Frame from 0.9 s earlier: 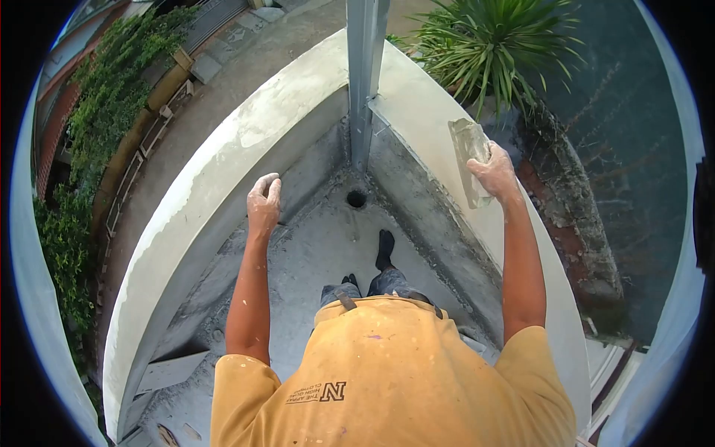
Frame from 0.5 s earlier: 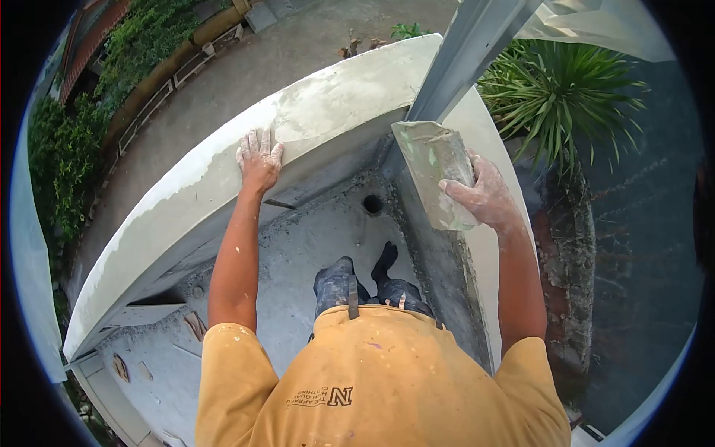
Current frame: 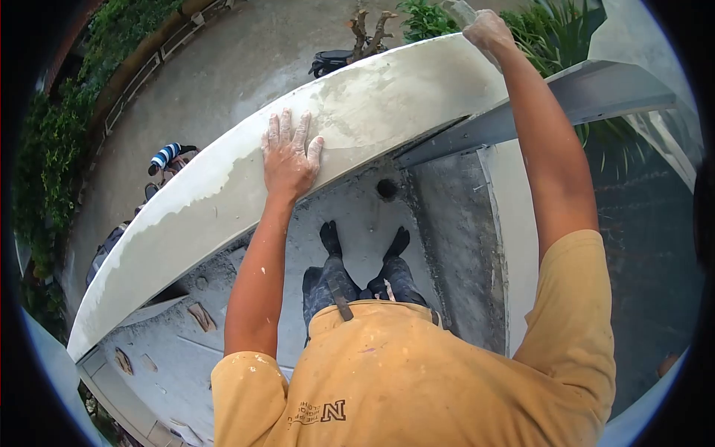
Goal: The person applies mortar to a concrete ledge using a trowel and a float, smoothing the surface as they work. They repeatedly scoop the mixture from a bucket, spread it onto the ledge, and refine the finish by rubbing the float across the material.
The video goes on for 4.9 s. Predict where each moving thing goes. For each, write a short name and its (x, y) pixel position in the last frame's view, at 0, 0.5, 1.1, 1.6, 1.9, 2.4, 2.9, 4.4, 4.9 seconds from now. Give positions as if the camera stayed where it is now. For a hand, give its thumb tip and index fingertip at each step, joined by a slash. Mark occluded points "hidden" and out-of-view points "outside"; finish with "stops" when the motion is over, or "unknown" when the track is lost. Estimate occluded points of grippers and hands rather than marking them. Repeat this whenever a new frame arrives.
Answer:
mortar-covered rectangular hand float: (465, 16) (431, 46) (421, 50) (364, 56) (403, 59) (485, 149) (474, 140) (388, 191) (394, 200)
right hand: (472, 32)/(476, 23) (447, 58)/(442, 39) (430, 65)/(431, 54) (382, 89)/(385, 79) (413, 83)/(416, 72) (473, 164)/(486, 150) (462, 151)/(477, 142) (375, 208)/(391, 192) (379, 223)/(394, 207)

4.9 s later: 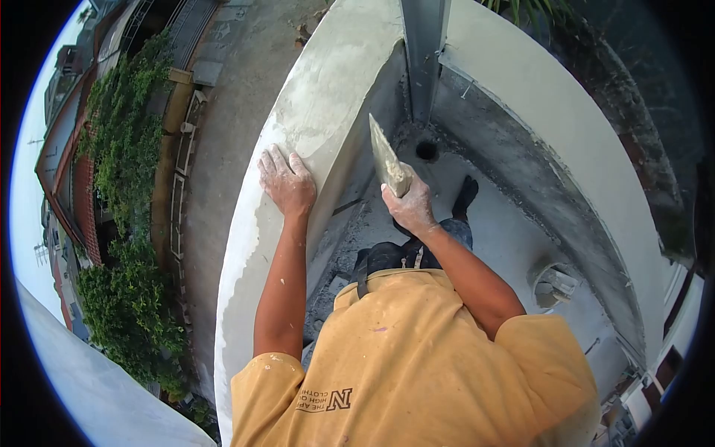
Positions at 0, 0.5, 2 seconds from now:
mortar-covered rectangular hand float: (387, 159) (397, 60) (402, 160)
right hand: (387, 187)/(392, 165) (408, 77)/(411, 66) (413, 189)/(413, 163)

